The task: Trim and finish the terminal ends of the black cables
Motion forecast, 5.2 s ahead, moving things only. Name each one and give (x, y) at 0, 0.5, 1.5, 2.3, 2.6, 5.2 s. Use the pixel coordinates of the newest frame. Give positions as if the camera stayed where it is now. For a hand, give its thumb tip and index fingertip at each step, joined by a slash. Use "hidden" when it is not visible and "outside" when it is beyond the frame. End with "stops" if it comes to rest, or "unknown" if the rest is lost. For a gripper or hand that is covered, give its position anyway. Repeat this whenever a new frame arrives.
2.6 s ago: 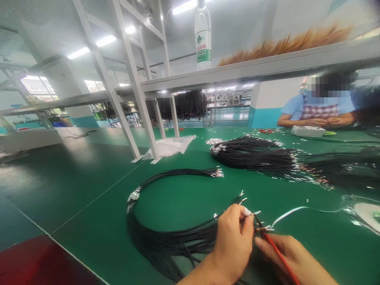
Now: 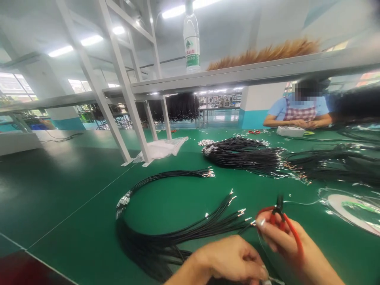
red-handled cutters: (284, 220) (281, 220) (265, 224) (262, 227) (262, 224) hidden
black cable: (266, 278) (249, 229) (244, 226) (248, 222) (245, 222) hidden
thin white tape strip: (289, 202) (281, 202) (278, 202) stops
left hand: (269, 276)/(259, 279) (248, 231)/(250, 230) (248, 235)/(243, 221) (252, 224)/(243, 212) (249, 222)/(239, 211) (272, 266)/(260, 248)
right hand: (259, 218)/(263, 232) (259, 215)/(268, 233) (245, 219)/(250, 236) (244, 231)/(254, 245) (244, 227)/(252, 238) unknown

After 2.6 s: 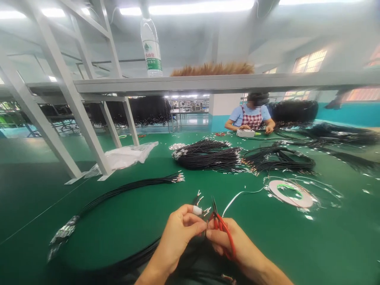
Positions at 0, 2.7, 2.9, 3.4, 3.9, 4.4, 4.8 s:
red-handled cutters: (220, 224) hidden (254, 234) (244, 217) (244, 222) (247, 221) (243, 223)
black cable: hidden hidden (207, 230) (215, 224) (216, 225) stops
left hand: (210, 224)/(202, 215) (225, 264)/(218, 248) (206, 230)/(206, 233) (212, 236)/(217, 231) (215, 223)/(214, 237) (222, 225)/(216, 243) (216, 230)/(218, 237)

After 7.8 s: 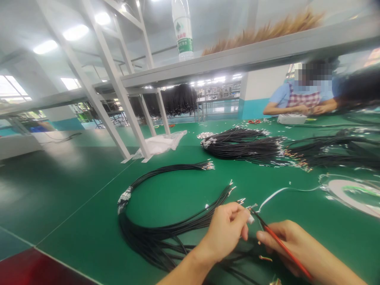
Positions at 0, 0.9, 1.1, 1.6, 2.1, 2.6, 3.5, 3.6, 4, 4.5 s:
red-handled cutters: (274, 237) (277, 238) (274, 238) (277, 215) (279, 216) (286, 212) (277, 213) (272, 215) (266, 223) (264, 224)
black cable: (249, 211) (250, 215) (246, 208) (257, 221) (257, 219) (253, 214) (250, 214) (251, 217) (250, 218) (248, 220)
thin white tape strip: (275, 193) (275, 193) (275, 193) (275, 193) (275, 193) (282, 186) stops
left hand: (248, 214)/(253, 225) (255, 215)/(252, 230) (253, 211)/(247, 226) (263, 216)/(259, 232) (265, 218)/(254, 232) (254, 219)/(257, 229) (253, 221)/(248, 204) (255, 226)/(251, 207) (251, 212)/(242, 197) (247, 213)/(241, 202)
right hand: (250, 234)/(274, 253) (256, 237)/(276, 250) (260, 238)/(283, 246) (256, 210)/(252, 216) (259, 211)/(255, 221) (266, 204)/(267, 225) (257, 209)/(253, 217) (253, 212)/(253, 225) (245, 223)/(249, 229) (246, 219)/(251, 230)

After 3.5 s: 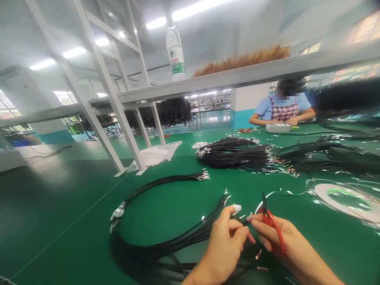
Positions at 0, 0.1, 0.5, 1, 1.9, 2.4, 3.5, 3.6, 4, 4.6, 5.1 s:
red-handled cutters: (270, 221) (266, 223) (261, 232) (259, 233) (256, 226) (256, 226) (274, 221) (275, 221) (285, 218) (284, 227) (280, 229)
black cable: (245, 224) (246, 227) (246, 228) (244, 230) (236, 221) (236, 219) hidden hidden hidden hidden hidden
black cable: hidden hidden hidden hidden hidden hidden (245, 225) (246, 224) (250, 220) (252, 228) (243, 217)
thin white tape strip: (270, 194) (270, 194) (270, 194) (270, 194) (270, 194) (270, 194) (268, 197) (268, 197) (270, 194) (267, 196) (264, 198)
left hand: (248, 231)/(244, 213) (251, 236)/(246, 217) (245, 221)/(236, 207) (242, 223)/(236, 212) (230, 216)/(227, 206) (231, 216)/(232, 211) (232, 227)/(244, 222) (232, 225)/(243, 218) (244, 220)/(253, 229) (253, 229)/(256, 242) (242, 218)/(249, 230)
right hand: (252, 218)/(249, 227) (247, 221)/(249, 235) (240, 234)/(245, 240) (242, 230)/(248, 241) (262, 225)/(264, 233) (268, 226)/(265, 235) (258, 213)/(269, 231) (257, 213)/(267, 230) (260, 212)/(267, 231) (258, 219)/(261, 233) (258, 225)/(266, 244)

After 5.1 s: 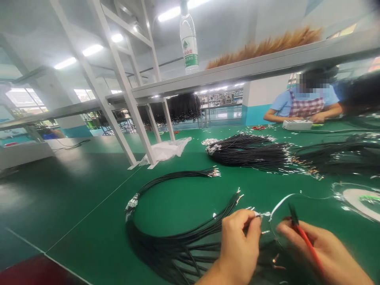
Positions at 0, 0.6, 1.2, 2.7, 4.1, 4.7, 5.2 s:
red-handled cutters: (302, 233) (282, 242) (280, 240) (294, 223) (305, 217) (282, 227) (271, 245)
black cable: (258, 216) (257, 214) (257, 214) (262, 222) (260, 220) (264, 227) (256, 236)
left hand: (258, 218)/(266, 230) (256, 218)/(262, 225) (257, 218)/(263, 227) (268, 224)/(271, 234) (261, 221)/(260, 219) (269, 236)/(259, 211) (255, 232)/(252, 215)
right hand: (277, 226)/(284, 246) (260, 242)/(276, 257) (262, 245)/(272, 257) (268, 221)/(268, 225) (284, 213)/(281, 216) (262, 230)/(264, 243) (251, 246)/(258, 255)

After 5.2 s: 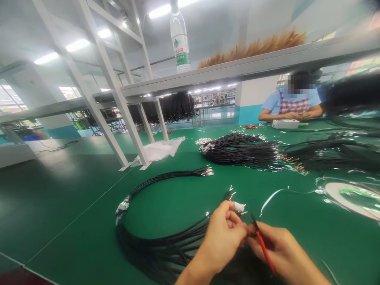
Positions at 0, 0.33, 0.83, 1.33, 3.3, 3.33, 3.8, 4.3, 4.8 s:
red-handled cutters: (261, 241) (273, 232) (272, 228) (272, 230) hidden hidden hidden hidden (296, 224)
black cable: (247, 233) (251, 238) (252, 231) (251, 231) outside outside outside hidden hidden
left hand: (246, 230)/(244, 212) (244, 216)/(239, 206) (253, 225)/(244, 210) (252, 225)/(241, 208) outside/(297, 279) outside/(296, 279) outside (280, 259)/(272, 250) (250, 240)/(255, 242)
right hand: (242, 244)/(249, 251) (250, 234)/(255, 249) stops

